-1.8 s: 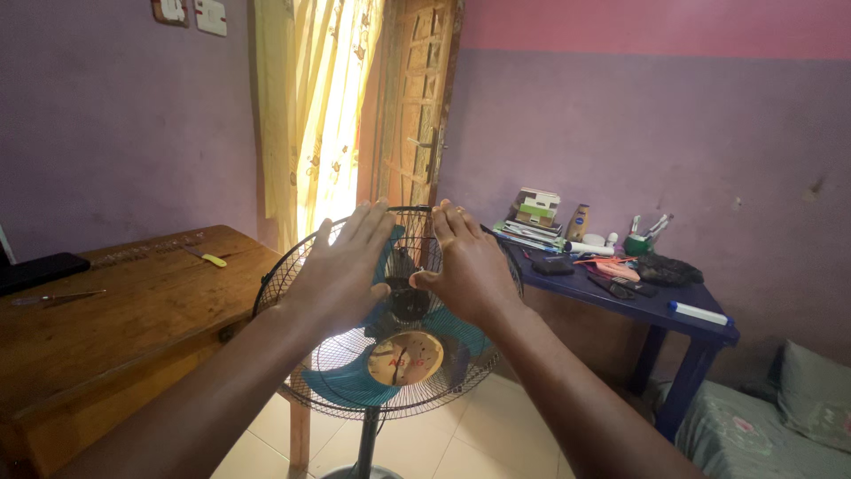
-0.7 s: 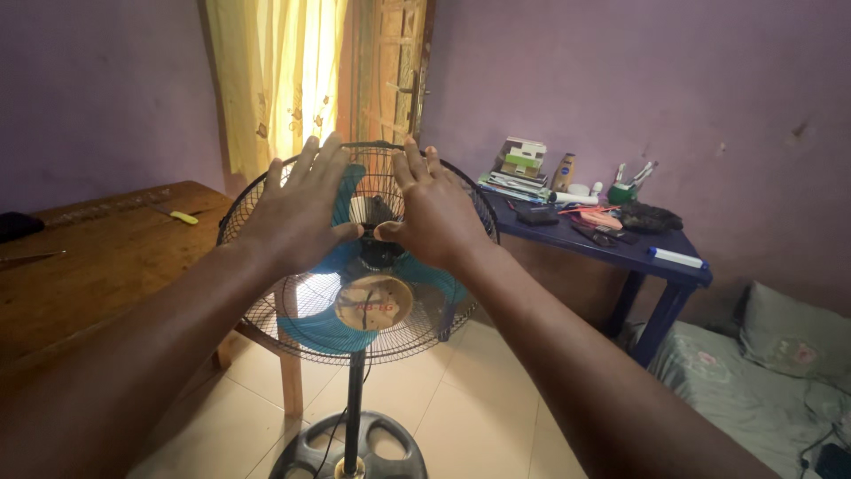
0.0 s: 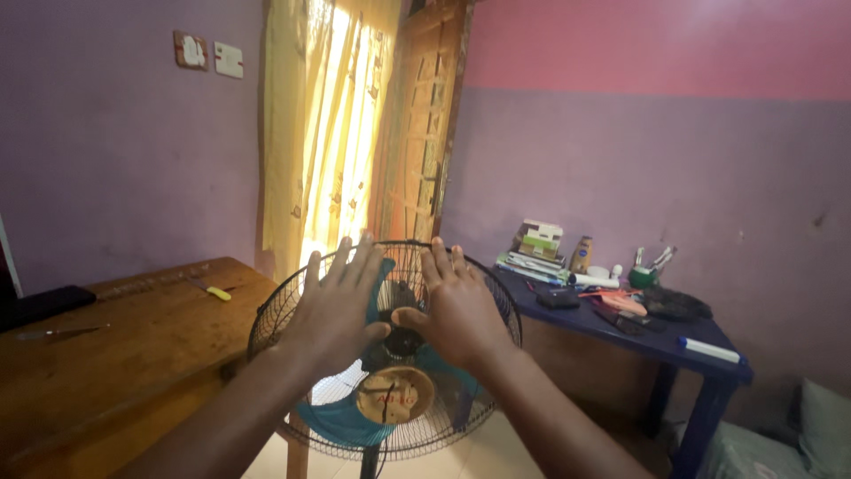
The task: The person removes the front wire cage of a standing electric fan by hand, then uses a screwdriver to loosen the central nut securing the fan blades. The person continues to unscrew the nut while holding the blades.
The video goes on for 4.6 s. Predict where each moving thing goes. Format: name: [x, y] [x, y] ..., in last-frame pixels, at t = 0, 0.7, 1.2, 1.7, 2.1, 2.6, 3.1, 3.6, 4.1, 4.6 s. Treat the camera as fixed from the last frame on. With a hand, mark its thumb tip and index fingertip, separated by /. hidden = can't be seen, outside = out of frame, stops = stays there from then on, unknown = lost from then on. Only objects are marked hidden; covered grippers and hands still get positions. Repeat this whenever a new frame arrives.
left hand: [384, 332]/[377, 246] [382, 333]/[376, 243] [391, 331]/[374, 245] [363, 328]/[333, 242] [335, 350]/[293, 294] [317, 352]/[274, 317] [313, 346]/[253, 313] [305, 341]/[266, 320] [302, 335]/[269, 317] [291, 335]/[257, 318]
right hand: [398, 317]/[432, 250] [415, 337]/[427, 253] [409, 343]/[440, 250] [453, 319]/[512, 246] [498, 342]/[533, 308] [496, 344]/[524, 319] [496, 344]/[520, 322] [497, 341]/[520, 326] [494, 337]/[522, 310] [513, 323]/[513, 313]

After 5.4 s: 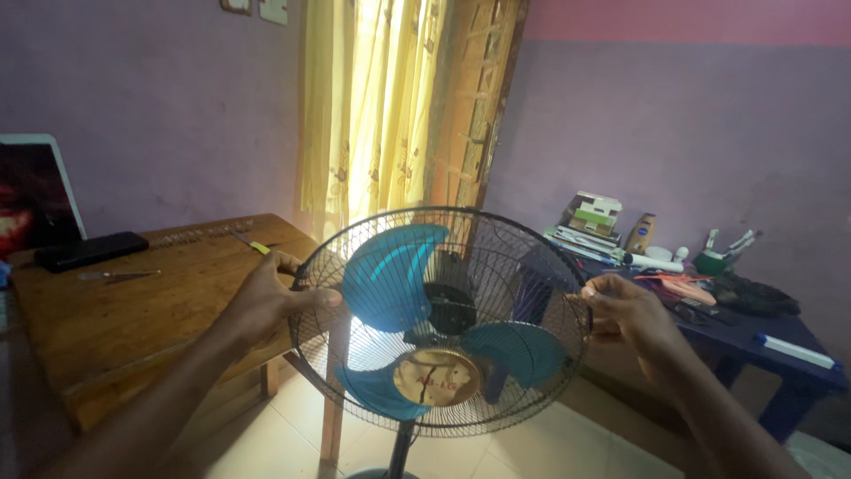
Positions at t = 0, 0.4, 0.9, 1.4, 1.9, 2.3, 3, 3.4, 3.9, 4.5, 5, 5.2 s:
left hand: [336, 297]/[305, 270] [344, 295]/[307, 269] [330, 304]/[303, 289] [297, 258]/[313, 268] [309, 259]/[305, 281] [308, 249]/[307, 266] [311, 249]/[305, 278] [323, 272]/[304, 268] [348, 304]/[296, 264] stops
right hand: [592, 287]/[586, 298] [593, 292]/[583, 302] [592, 298]/[584, 305] [597, 292]/[589, 300] [596, 290]/[589, 287] [601, 296]/[591, 299] [597, 299]/[602, 325] [591, 297]/[598, 326] [589, 296]/[594, 320] [592, 300]/[591, 317] [598, 295]/[594, 302] [601, 300]/[595, 293]

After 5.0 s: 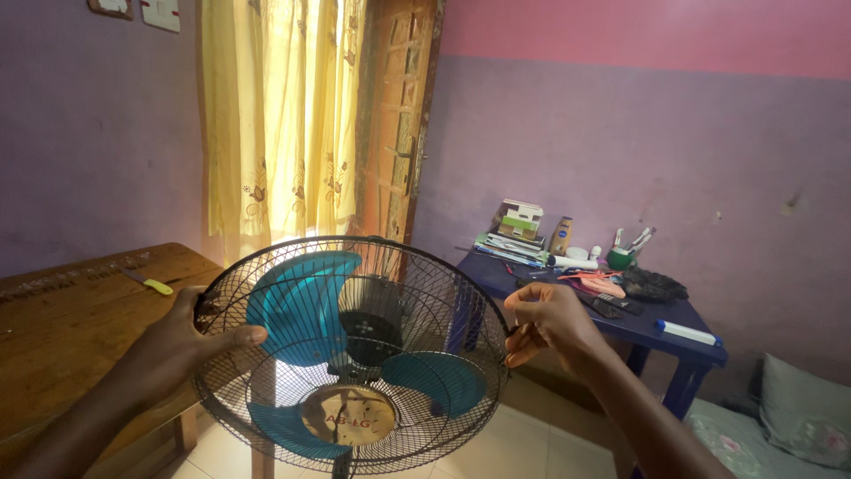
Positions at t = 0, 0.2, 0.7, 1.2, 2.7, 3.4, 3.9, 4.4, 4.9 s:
standing fan with black wire cage and blue blades: [351, 355] [352, 355] [353, 353] [344, 345] [367, 349] [367, 349] [366, 348] [360, 349] [369, 351]
left hand: [261, 334]/[203, 299] [263, 333]/[203, 299] [266, 334]/[202, 295] [254, 328]/[179, 293] [382, 299]/[357, 219] [361, 306]/[354, 216] [344, 311]/[326, 237] [311, 321]/[302, 232] [237, 347]/[237, 313]
right hand: [511, 303]/[509, 310] [515, 307]/[510, 301] [517, 305]/[513, 310] [493, 302]/[502, 301] [366, 271]/[395, 213] [364, 281]/[389, 220] [362, 279]/[396, 218] [364, 286]/[388, 228] [364, 287]/[392, 227]

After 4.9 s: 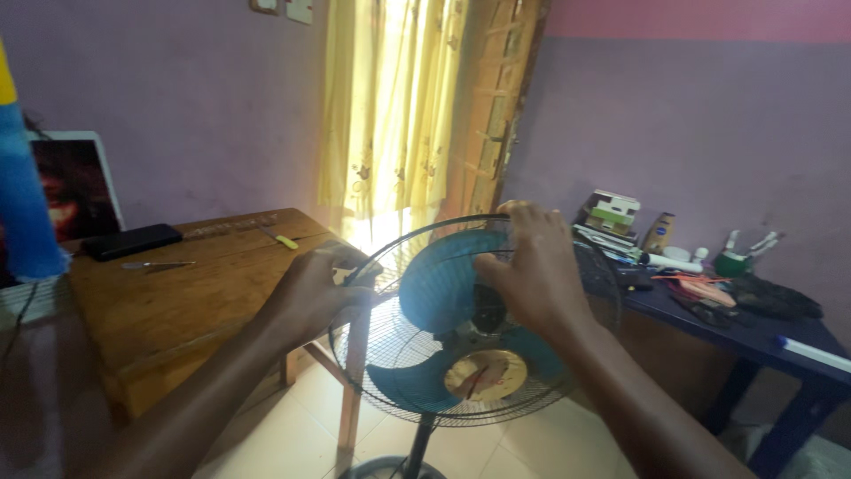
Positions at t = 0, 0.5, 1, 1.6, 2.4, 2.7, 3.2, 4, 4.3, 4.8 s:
left hand: [373, 298]/[371, 272] [353, 302]/[352, 288] [356, 296]/[341, 297] [362, 272]/[365, 292] [363, 266]/[366, 293] [365, 265]/[362, 286] [359, 268]/[348, 283] [380, 275]/[362, 275] [409, 317]/[370, 251] [376, 341]/[347, 259]
right hand: [481, 261]/[510, 209] [483, 256]/[508, 210] [447, 267]/[502, 216] [440, 267]/[497, 219] [441, 264]/[500, 214] [441, 264]/[499, 216] [439, 260]/[497, 214] [444, 254]/[488, 204] [424, 287]/[477, 206] [397, 325]/[398, 221]

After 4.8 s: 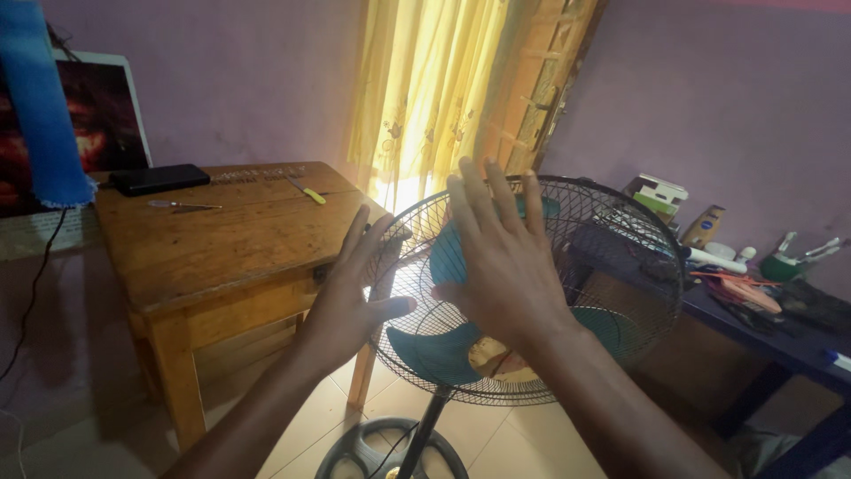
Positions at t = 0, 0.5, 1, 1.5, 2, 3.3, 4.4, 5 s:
standing fan with black wire cage and blue blades: [521, 290] [515, 289] [516, 285] [512, 279] [515, 277] [532, 276] [523, 280] [525, 280]
left hand: [412, 307]/[388, 214] [354, 328]/[354, 300] [358, 335]/[374, 338] [354, 333]/[377, 340] [357, 325]/[381, 331] [361, 322]/[379, 336] [362, 322]/[383, 329] [363, 322]/[383, 330]
right hand: [438, 292]/[455, 175] [439, 289]/[445, 184] [438, 284]/[445, 187] [448, 279]/[451, 181] [447, 279]/[456, 179] [455, 275]/[456, 187] stops

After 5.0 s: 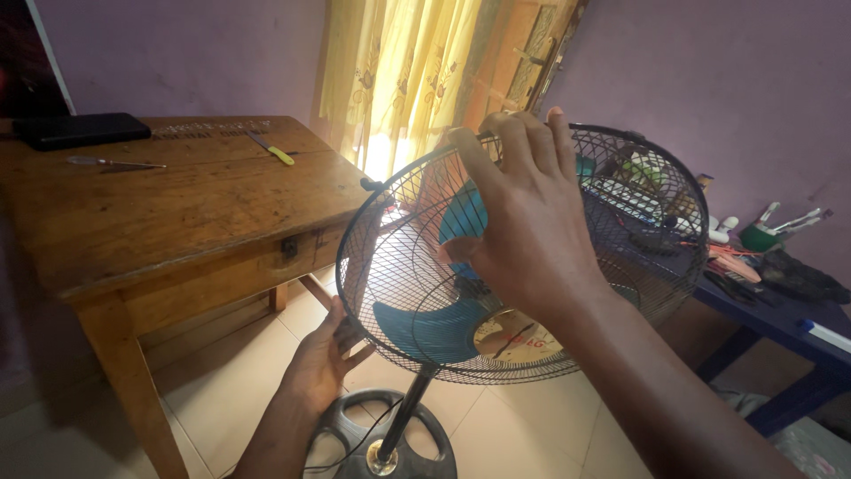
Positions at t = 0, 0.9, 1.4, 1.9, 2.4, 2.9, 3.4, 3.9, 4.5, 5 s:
standing fan with black wire cage and blue blades: [521, 254] [527, 267] [533, 274] [535, 270] [522, 261] [502, 257] [509, 253] [566, 279] [525, 278] [525, 265]
left hand: [335, 300]/[359, 308] [402, 219]/[369, 224] [426, 211]/[385, 199] [594, 252]/[548, 92] [587, 249]/[594, 118] [596, 251]/[600, 116] [563, 218]/[607, 99] [774, 334]/[822, 224] [638, 412]/[686, 360] [620, 417]/[687, 365]
right hand: [448, 253]/[458, 135] [470, 239]/[534, 106] [622, 247]/[699, 172] [617, 244]/[699, 178] [685, 240]/[722, 230] [642, 342]/[600, 346] [624, 359]/[592, 357] [627, 363]/[596, 363] [620, 370]/[599, 366] [618, 380]/[600, 373]

